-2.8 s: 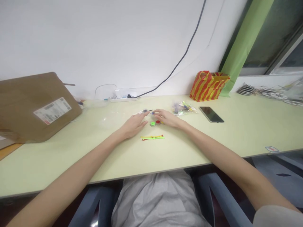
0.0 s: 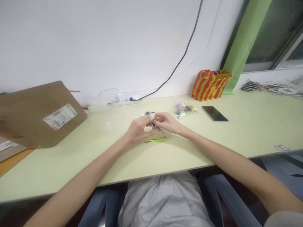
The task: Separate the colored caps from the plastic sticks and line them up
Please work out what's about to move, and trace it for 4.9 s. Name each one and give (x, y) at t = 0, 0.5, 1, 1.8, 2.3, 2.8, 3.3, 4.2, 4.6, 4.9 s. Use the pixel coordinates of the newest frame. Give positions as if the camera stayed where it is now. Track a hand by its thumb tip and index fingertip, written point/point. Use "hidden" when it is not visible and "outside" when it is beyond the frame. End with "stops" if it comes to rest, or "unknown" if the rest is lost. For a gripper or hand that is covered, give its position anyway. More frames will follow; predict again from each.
blue cap: (153, 124) (155, 124) (145, 120) (146, 121) (147, 125) (148, 126) (150, 126) stops
blue plastic stick: (156, 124) (157, 124) (163, 112) (158, 141) stops
left hand: (153, 128)/(154, 128) (154, 127)/(157, 126) (147, 122)/(146, 122) (147, 124)/(148, 121) (149, 127)/(150, 126) (151, 129)/(151, 127) (151, 129)/(149, 129) (153, 130)/(150, 130) (152, 131)/(151, 129) (153, 130)/(153, 129)
right hand: (152, 123)/(156, 125) (152, 123)/(156, 124) (162, 112)/(163, 115) (153, 135)/(154, 137) (162, 124)/(160, 119) (162, 126)/(160, 122) (156, 125)/(154, 126) (151, 129)/(150, 131) (152, 129)/(150, 131) (154, 123)/(153, 123)

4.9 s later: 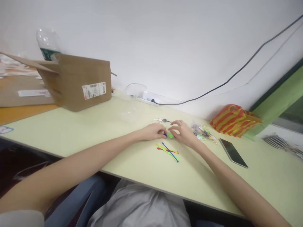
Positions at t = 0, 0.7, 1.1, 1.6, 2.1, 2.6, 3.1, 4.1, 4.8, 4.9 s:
black cap: (164, 120) (164, 120) (167, 120) (169, 126) (168, 130) (169, 130) hidden hidden (174, 132) (174, 132)
black plastic stick: (167, 121) (167, 119) (166, 120) (168, 125) (166, 126) (167, 127) (168, 128) (169, 132) (179, 138) (178, 139)
left hand: (166, 138)/(166, 137) (166, 133)/(167, 133) (157, 125)/(162, 125) (168, 133)/(169, 125) (169, 134)/(174, 128) (166, 133)/(179, 125) (165, 134)/(182, 122) (165, 134)/(178, 122) (170, 135)/(183, 124) (171, 135)/(184, 123)
right hand: (170, 131)/(168, 131) (169, 123)/(167, 118) (169, 123)/(169, 122) (170, 130)/(168, 127) (172, 136)/(165, 136) (171, 135)/(170, 132) (172, 133)/(170, 135) (169, 133)/(168, 133) (173, 132)/(172, 134) (173, 131)/(172, 134)

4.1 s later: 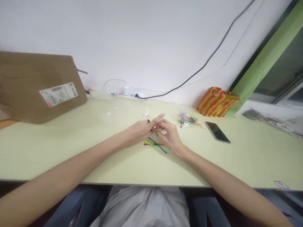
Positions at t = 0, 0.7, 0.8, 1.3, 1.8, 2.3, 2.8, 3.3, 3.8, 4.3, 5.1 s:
black cap: hidden (157, 127) (156, 126) (150, 119) (151, 120) (153, 122) (155, 126) (174, 127) stops
black plastic stick: (152, 127) (163, 132) (162, 133) (167, 121) (158, 136) (161, 139) (161, 139) (161, 139) (160, 141) stops
green plastic stick: (155, 146) (155, 146) (155, 146) (155, 146) (155, 146) (155, 146) (155, 146) (155, 146) (161, 146) (163, 143) (164, 147)
red plastic stick: (154, 144) (154, 144) (154, 144) (154, 144) (154, 144) (154, 144) (154, 144) (154, 144) (160, 141) (156, 142) (162, 141)
yellow plastic stick: (154, 144) (154, 144) (154, 144) (154, 144) (154, 144) (154, 144) (154, 144) (154, 144) (160, 140) (155, 142) (161, 142)
left hand: (151, 130)/(162, 116) (155, 131)/(166, 117) (155, 130)/(166, 116) (151, 123)/(154, 113) (153, 123)/(148, 123) (155, 129)/(151, 120) (157, 132)/(154, 124) (157, 145)/(157, 134) (157, 144)/(152, 142) (157, 140)/(153, 143) (157, 142)/(157, 144)
right hand: (154, 128)/(153, 129) (157, 127)/(156, 128) (157, 125)/(157, 129) (162, 124)/(161, 126) (150, 140)/(151, 143) (159, 123)/(156, 125) (157, 127)/(156, 128) (177, 128)/(176, 129) (177, 129)/(177, 130) (176, 130)/(176, 131) (172, 130)/(175, 130)

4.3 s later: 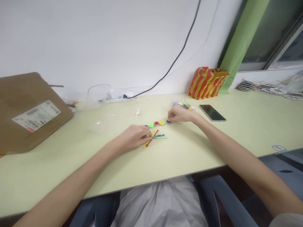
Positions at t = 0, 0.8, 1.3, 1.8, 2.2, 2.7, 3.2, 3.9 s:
green plastic stick: (159, 138) (163, 144) stops
red plastic stick: (151, 139) (159, 137) (154, 141) stops
yellow plastic stick: (150, 139) (158, 138) (151, 142) stops
left hand: (152, 137)/(149, 141) (153, 139)/(153, 141) (140, 121)/(143, 116) (138, 123)/(139, 115) (137, 124)/(141, 115) (137, 124)/(142, 116) (137, 123)/(143, 116) (148, 125)/(158, 116)
right hand: (170, 122)/(171, 122) (167, 123)/(170, 122) (167, 123)/(169, 121) (164, 122)/(168, 122) (162, 112)/(166, 115) (160, 113)/(164, 118) (158, 114)/(162, 119) (154, 116)/(151, 115)

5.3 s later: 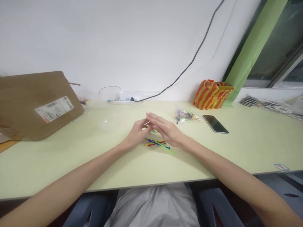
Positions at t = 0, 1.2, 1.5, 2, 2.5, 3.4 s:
white cap: hidden (153, 123) (152, 123) (145, 123) (140, 123) (141, 126)
white plastic stick: (148, 123) (155, 124) (153, 125) (153, 127) (147, 142) (149, 142)
green plastic stick: (164, 147) (164, 147) (164, 147) (164, 147) (164, 147) (156, 148)
left hand: (156, 125)/(157, 123) (154, 127)/(156, 125) (153, 128)/(152, 128) (151, 131)/(150, 132) (141, 125)/(142, 124) (142, 128)/(141, 128)
right hand: (155, 127)/(144, 117) (156, 124)/(154, 127) (156, 125)/(155, 129) (162, 129)/(161, 133) (152, 140)/(150, 141) (154, 157)/(147, 139)

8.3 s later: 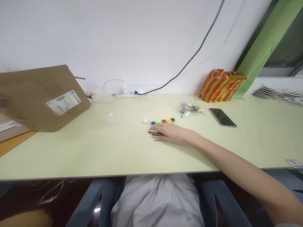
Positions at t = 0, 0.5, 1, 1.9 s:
right hand: (155, 140)/(150, 133) (155, 140)/(150, 133) (161, 137)/(162, 136) (160, 134)/(162, 134)

